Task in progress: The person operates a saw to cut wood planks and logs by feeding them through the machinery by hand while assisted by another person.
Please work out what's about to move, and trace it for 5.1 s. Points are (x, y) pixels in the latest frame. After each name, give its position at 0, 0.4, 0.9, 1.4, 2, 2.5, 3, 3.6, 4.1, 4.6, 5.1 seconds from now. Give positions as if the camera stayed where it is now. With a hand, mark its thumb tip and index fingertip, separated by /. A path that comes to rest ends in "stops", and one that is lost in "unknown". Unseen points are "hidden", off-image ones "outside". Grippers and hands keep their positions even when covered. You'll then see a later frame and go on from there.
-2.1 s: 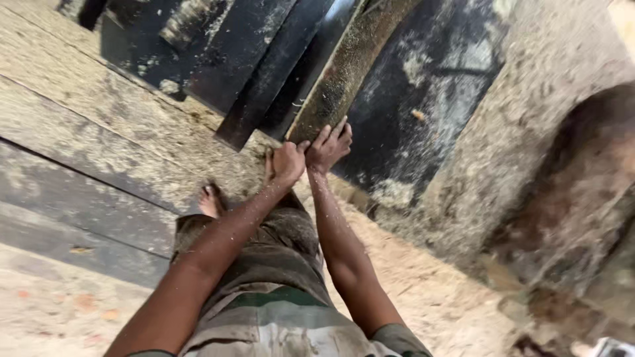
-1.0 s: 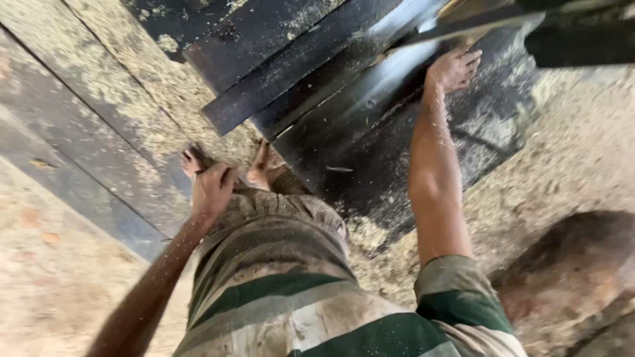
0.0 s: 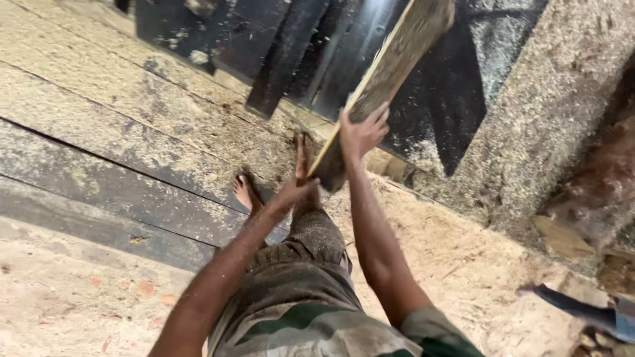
bark-edged wooden plank: (385, 84) (315, 84) (333, 49) (332, 27) hidden hidden hidden hidden hidden hidden hidden
knobby brown log: (605, 164) (605, 164) (605, 164) (605, 164) (605, 164) (605, 164) (605, 164) (605, 164) (547, 144) (548, 131) (540, 144)
left hand: (311, 178)/(309, 181) (269, 166)/(276, 168) (291, 123)/(279, 134) (298, 98)/(297, 114) (288, 115)/(293, 98) (236, 165)/(214, 172) (286, 163)/(276, 157) (456, 156)/(436, 139) (469, 161)/(423, 132) (490, 156)/(442, 134) (472, 185)/(427, 169)
right hand: (341, 111)/(388, 105) (287, 107)/(322, 94) (313, 86)/(341, 66) (307, 73)/(341, 52) (339, 121)/(363, 104) (408, 228)/(424, 237) (403, 211)/(406, 204) (570, 228)/(577, 225) (497, 171)/(464, 178) (489, 167)/(459, 181) (487, 199)/(468, 196)

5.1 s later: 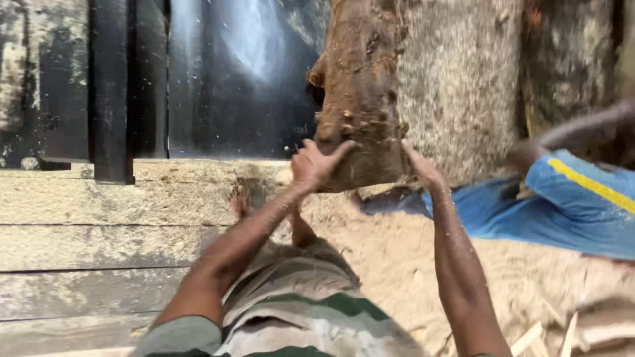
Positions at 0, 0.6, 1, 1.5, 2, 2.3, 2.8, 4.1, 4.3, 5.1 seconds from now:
knobby brown log: (362, 79) (348, 85) (346, 77) (303, 74) (204, 62) (155, 63) (122, 53) (251, 57) (262, 56) (274, 113)
black metal saw fence bar: (111, 87) (111, 87) (111, 87) (111, 87) (111, 87) (102, 97) (115, 178) (16, 106) stops
left hand: (350, 152)/(317, 157) (336, 174)/(301, 170) (333, 176)/(306, 172) (268, 148)/(269, 146) (232, 145)/(238, 148) (157, 167)/(168, 170) (199, 220)/(207, 210) (280, 159)/(218, 102) (280, 143)/(217, 87) (262, 219)/(246, 183)
right hand: (409, 149)/(402, 153) (409, 156)/(391, 168) (407, 157)/(392, 161) (352, 144)/(375, 130) (268, 132)/(319, 97) (286, 121)/(330, 85) (283, 115)/(322, 78) (258, 177)/(251, 182) (259, 172)/(251, 177) (333, 218)/(316, 216)

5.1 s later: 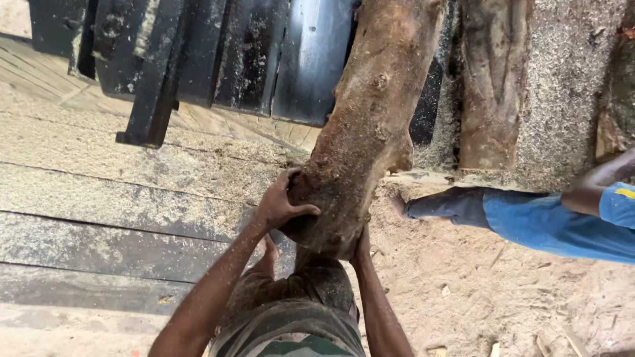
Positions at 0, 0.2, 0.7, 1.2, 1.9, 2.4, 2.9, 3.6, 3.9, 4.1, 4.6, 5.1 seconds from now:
knobby brown log: (372, 109) (370, 115) (356, 118) (344, 115) (329, 122) (323, 107) (330, 91) (316, 21) (311, 21) (306, 10) (312, 3) outside
left hand: (317, 211)/(299, 169) (291, 189)/(282, 173) (261, 183)/(272, 200) (264, 187)/(271, 202) (227, 203)/(237, 224) (222, 203)/(237, 208) (226, 191)/(239, 194) (212, 142)/(229, 141) (212, 130)/(231, 129) (211, 119)/(230, 119) (226, 103)/(228, 110) (227, 55)/(234, 62)
right hand: (365, 217)/(346, 211) (366, 218)/(347, 213) (361, 200)/(339, 198) (370, 211)/(347, 209) (349, 230)/(328, 226) (348, 219)/(329, 215) (355, 203)/(345, 201) (348, 142)/(324, 145) (349, 132)/(327, 136) (342, 128)/(326, 129) (347, 126)/(346, 117) (343, 76)/(367, 61)

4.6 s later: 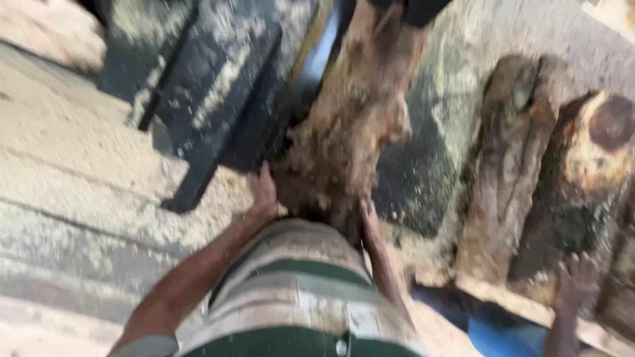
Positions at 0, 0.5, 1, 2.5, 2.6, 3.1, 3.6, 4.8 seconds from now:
knobby brown log: (352, 109) (365, 97) (359, 88) (365, 71) (366, 69) (361, 63) (394, 32) (394, 32)
left hand: (265, 164)/(261, 170) (292, 130)/(289, 136) (296, 99)/(295, 108) (312, 60)/(313, 71) (312, 66)/(309, 69) (273, 222)/(275, 225) (247, 289)/(254, 292) (259, 243)/(251, 246)
right hand: (365, 202)/(361, 196) (374, 164)/(390, 157) (379, 121)/(394, 121) (386, 99)/(409, 93) (389, 96)/(412, 91) (392, 74)/(417, 67) (445, 43)/(470, 34) (446, 127)/(456, 121)

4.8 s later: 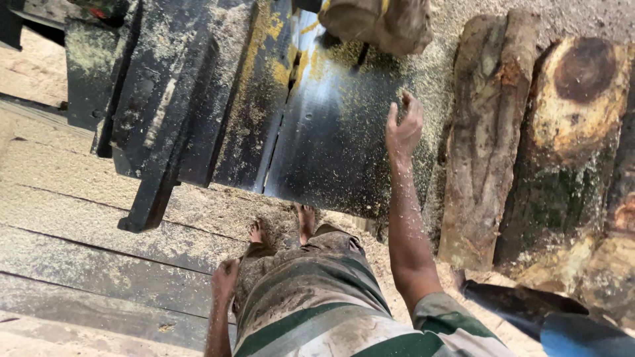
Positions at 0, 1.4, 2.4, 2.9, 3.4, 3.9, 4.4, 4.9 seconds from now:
knobby brown log: (377, 22) (342, 169) (304, 175) (302, 195) (290, 169) (293, 124) (302, 98) (314, 93)
left hand: (239, 255)/(235, 257) (297, 228)/(307, 231) (274, 258)/(258, 238) (274, 318)/(248, 285) (271, 305)/(248, 263) (278, 254)/(251, 218) (276, 167)/(275, 162) (290, 110)/(284, 109)
right hand: (394, 104)/(404, 95) (322, 244)/(344, 252) (301, 221)/(318, 209) (294, 264)/(313, 246) (286, 240)/(305, 223) (291, 196)/(306, 184) (310, 138)/(323, 126) (327, 121)/(341, 113)

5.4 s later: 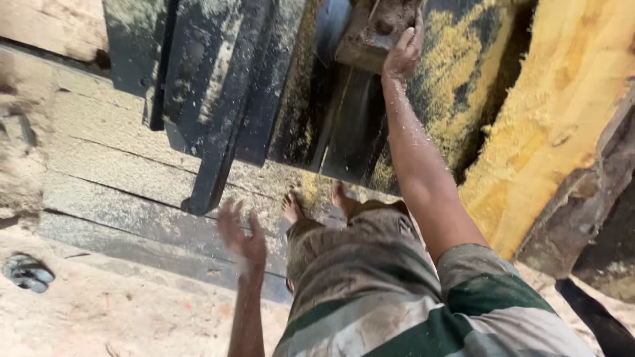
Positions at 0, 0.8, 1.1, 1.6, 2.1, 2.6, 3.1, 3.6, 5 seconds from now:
knobby brown log: (377, 30) hidden hidden (412, 47) (408, 119) (341, 158) (326, 112) (330, 78) hidden
black metal saw fence bar: (230, 101) (288, 157) (279, 140) (294, 78) stops
left hand: (254, 206)/(242, 198) (281, 253)/(265, 245) (277, 218)/(259, 210) (279, 232)/(264, 222) (352, 198)/(346, 193) (274, 274)/(277, 267) (267, 231)/(272, 227) (275, 205)/(278, 183) (418, 119)/(405, 80)
right hand: (414, 24)/(422, 9) (304, 227)/(302, 200) (284, 165)/(295, 144) (359, 110)/(357, 102) (367, 158)/(412, 135) (309, 218)/(350, 194) (294, 168)/(342, 146) (317, 154)/(350, 120) (431, 283)/(428, 276)

